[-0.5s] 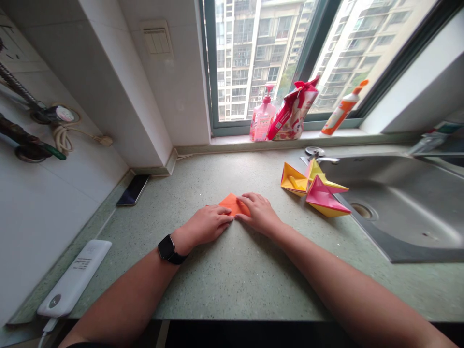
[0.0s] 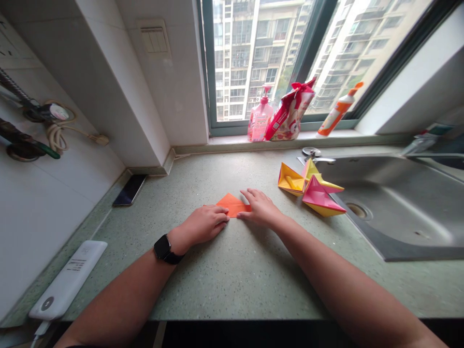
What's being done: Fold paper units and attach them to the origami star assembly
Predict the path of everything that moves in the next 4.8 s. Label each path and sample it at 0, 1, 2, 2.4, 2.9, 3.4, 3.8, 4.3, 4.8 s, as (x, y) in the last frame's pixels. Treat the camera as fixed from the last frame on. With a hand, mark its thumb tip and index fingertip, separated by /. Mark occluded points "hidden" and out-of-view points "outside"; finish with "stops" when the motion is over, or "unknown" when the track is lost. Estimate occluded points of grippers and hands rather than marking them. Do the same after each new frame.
orange folded paper: (232, 206) (232, 208) (224, 208) (223, 208) (229, 205) (232, 210) (217, 200) (218, 203) (217, 203)
left hand: (225, 223)/(229, 225) (226, 225)/(231, 226) (204, 223)/(204, 226) (206, 204)/(206, 206) (222, 223)/(226, 218) (230, 243)/(233, 231) (223, 222)/(225, 214) (226, 227)/(227, 223) (227, 229)/(229, 221)
right hand: (238, 216)/(239, 193) (245, 205)/(239, 205) (234, 218)/(233, 224) (235, 219)/(232, 222) (240, 211)/(232, 215) (236, 208)/(227, 207) (234, 219)/(231, 215) (237, 217)/(235, 220) (238, 212)/(237, 215)

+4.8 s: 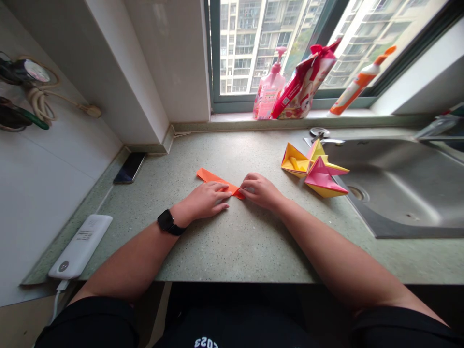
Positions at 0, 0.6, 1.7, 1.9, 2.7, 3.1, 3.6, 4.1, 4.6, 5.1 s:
orange folded paper: (219, 183) (219, 183) (221, 184) (221, 184) (219, 188) (225, 187) (227, 179) stops
left hand: (228, 207)/(231, 200) (230, 209)/(237, 198) (229, 209)/(235, 200) (229, 208)/(235, 200) (205, 186)/(213, 181) (204, 189)/(212, 190) (216, 195)/(221, 196) (222, 195)/(225, 196) (222, 196)/(225, 191) (221, 199)/(226, 195)
right hand: (239, 191)/(238, 194) (239, 189)/(239, 186) (244, 190)/(246, 174) (246, 189)/(246, 175) (240, 193)/(234, 192) (242, 190)/(237, 184) (235, 201)/(229, 197) (235, 196)/(229, 190) (230, 208)/(222, 198) (234, 194)/(228, 187)

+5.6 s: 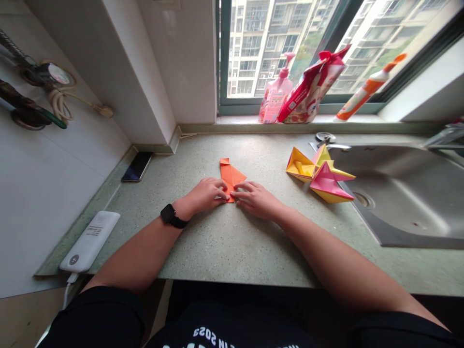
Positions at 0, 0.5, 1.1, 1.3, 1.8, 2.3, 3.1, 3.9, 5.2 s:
orange folded paper: (231, 179) (231, 180) (236, 182) (236, 184) (236, 179) (236, 181) (230, 189) (232, 190) (235, 189)
left hand: (228, 201)/(228, 203) (221, 208)/(223, 209) (223, 208)/(221, 211) (224, 209)/(221, 204) (221, 191)/(225, 184) (220, 181)/(218, 184) (213, 178)/(210, 176) (228, 198)/(226, 195) (231, 219)/(239, 197)
right hand: (237, 203)/(229, 198) (238, 200)/(231, 191) (252, 187)/(242, 176) (252, 183)/(244, 181) (257, 175)/(250, 174) (249, 183)/(249, 173) (249, 187)/(243, 176) (246, 192)/(235, 187) (241, 201)/(235, 196)

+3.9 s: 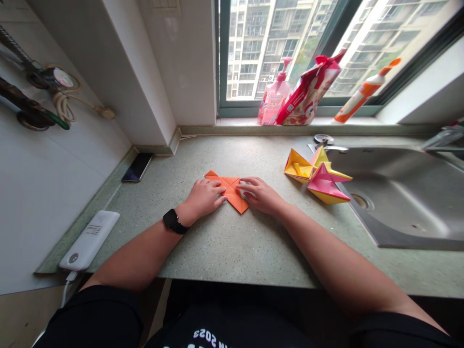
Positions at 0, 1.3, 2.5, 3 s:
orange folded paper: (230, 190) (233, 189) (237, 183) (237, 183)
left hand: (226, 198)/(225, 195) (229, 220)/(237, 197) (231, 201)/(227, 205) (230, 202)/(226, 205)
right hand: (244, 193)/(234, 188) (239, 201)/(233, 197) stops

